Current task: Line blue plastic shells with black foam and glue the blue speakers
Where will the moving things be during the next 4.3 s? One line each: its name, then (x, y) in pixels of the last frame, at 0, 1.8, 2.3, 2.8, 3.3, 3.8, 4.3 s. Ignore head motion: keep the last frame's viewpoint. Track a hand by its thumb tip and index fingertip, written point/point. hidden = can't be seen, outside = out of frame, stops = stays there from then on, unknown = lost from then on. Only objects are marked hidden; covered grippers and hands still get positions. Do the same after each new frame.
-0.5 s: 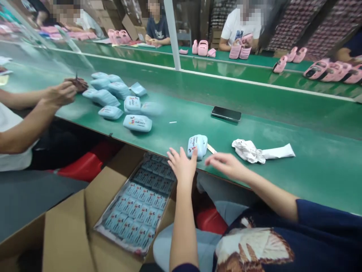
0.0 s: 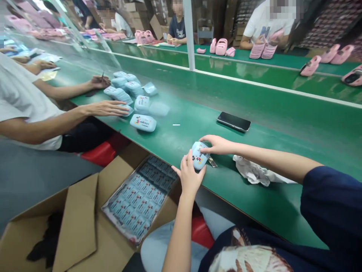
blue Mickey plastic shell: (199, 153) (223, 171) (244, 157) (271, 139) (271, 141) hidden hidden
blue Mickey plastic shell: hidden (205, 158) (205, 158) (202, 164) (196, 169) (198, 166) (222, 165)
left hand: (203, 166)/(190, 151) (221, 188)/(191, 166) (214, 165)/(197, 148) (207, 162)/(198, 153) (185, 160)/(190, 157) (205, 180)/(197, 156) (199, 183)/(203, 150)
right hand: (199, 151)/(199, 144) (232, 159)/(226, 157) unknown

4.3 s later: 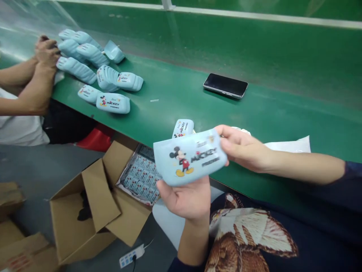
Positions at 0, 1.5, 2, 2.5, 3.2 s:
blue Mickey plastic shell: (189, 157) (196, 144) (203, 166) (193, 171) (204, 156)
left hand: (157, 186)/(163, 139) (198, 165)/(148, 143) (202, 191)/(147, 173) (199, 200)/(148, 176) (207, 166)/(201, 139)
right hand: (222, 143)/(214, 144) (210, 158)/(203, 119) (224, 176)/(203, 129) (215, 166)/(198, 153) (243, 144)/(222, 119)

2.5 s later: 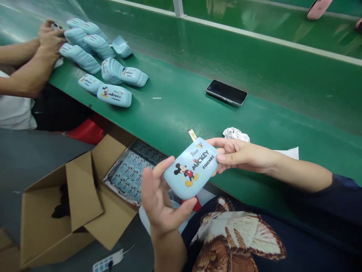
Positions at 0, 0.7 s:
blue Mickey plastic shell: (191, 168) (201, 157)
left hand: (194, 197)/(149, 167) (203, 167)/(199, 140)
right hand: (213, 163)/(197, 151) (241, 145)/(223, 121)

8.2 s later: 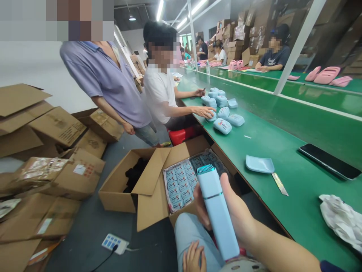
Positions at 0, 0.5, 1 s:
light blue electric trimmer: (218, 212) (217, 240) (220, 260)
right hand: (223, 170)/(193, 200) (221, 194)/(193, 236) (220, 230)/(190, 233)

